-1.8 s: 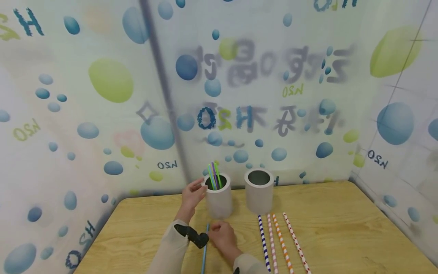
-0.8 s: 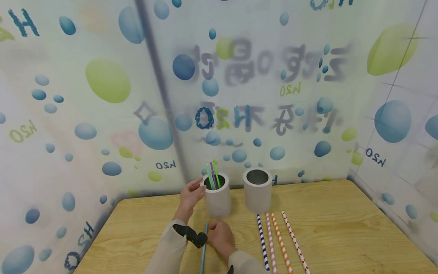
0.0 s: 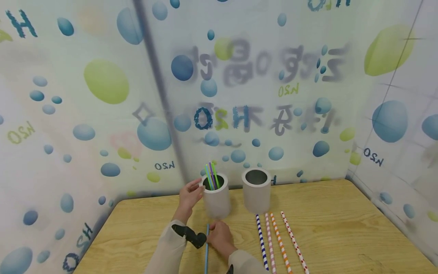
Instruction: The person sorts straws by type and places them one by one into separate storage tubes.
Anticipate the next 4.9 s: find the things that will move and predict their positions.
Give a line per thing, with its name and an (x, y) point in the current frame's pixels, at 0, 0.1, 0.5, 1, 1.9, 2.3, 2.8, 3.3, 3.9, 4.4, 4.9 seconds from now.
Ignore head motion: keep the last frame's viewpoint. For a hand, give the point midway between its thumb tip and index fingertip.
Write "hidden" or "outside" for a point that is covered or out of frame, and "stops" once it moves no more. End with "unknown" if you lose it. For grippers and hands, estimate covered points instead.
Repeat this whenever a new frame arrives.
light blue plastic straw: (207, 250) (209, 251) (209, 251) (212, 252) (215, 250) (218, 250) (218, 244) (221, 237) (225, 212) (224, 180) (222, 158)
right hand: (204, 235) (205, 235) (206, 235) (205, 234) (206, 229) (207, 228) (210, 222) (215, 210) (220, 184) (222, 156) (221, 136)

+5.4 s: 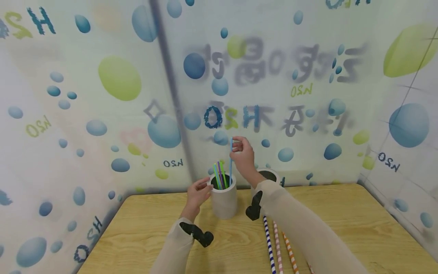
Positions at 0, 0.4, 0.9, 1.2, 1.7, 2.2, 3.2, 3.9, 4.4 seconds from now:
light blue plastic straw: (231, 166) (231, 170) (228, 172) (227, 173) (225, 175) (220, 177) stops
left hand: (207, 182) (207, 183) (207, 183) (207, 183) (207, 183) (204, 178) (248, 172) (250, 178) (251, 178)
right hand: (228, 145) (226, 158) (225, 165) (223, 167) (224, 168) (227, 162) (277, 170) (291, 199) (293, 218)

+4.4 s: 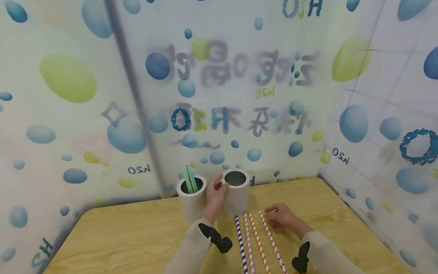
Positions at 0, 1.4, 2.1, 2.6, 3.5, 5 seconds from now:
white straw with red dots: (273, 243) (274, 243) (273, 233) (263, 205) (246, 163) (237, 172)
right hand: (262, 215) (260, 221) (262, 208) (256, 181) (245, 141) (233, 160)

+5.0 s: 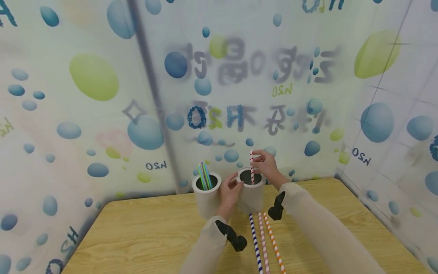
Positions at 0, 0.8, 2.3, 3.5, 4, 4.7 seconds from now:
right hand: (247, 158) (241, 166) (253, 166) (268, 198) (268, 214) (265, 222)

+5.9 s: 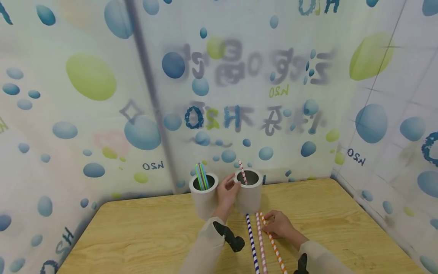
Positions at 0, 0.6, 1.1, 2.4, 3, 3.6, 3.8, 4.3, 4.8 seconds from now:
orange and white striped straw: (274, 244) (276, 243) (276, 241) (271, 202) (266, 185) (265, 161) (261, 156) (253, 154) (250, 164)
right hand: (261, 225) (264, 224) (265, 219) (264, 180) (261, 165) (261, 143) (258, 137) (248, 136) (244, 151)

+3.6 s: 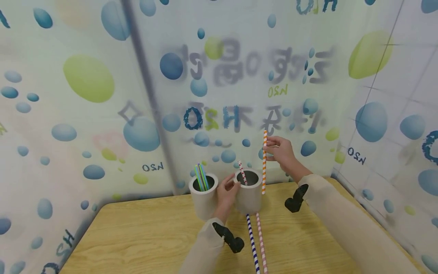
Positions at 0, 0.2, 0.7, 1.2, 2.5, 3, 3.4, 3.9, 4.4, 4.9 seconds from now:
orange and white striped straw: (264, 161) (261, 156) (252, 154) (250, 165) (246, 172) stops
right hand: (261, 143) (257, 137) (248, 136) (244, 151) (242, 167) (242, 169) (243, 168) (248, 168) (254, 178) (255, 195)

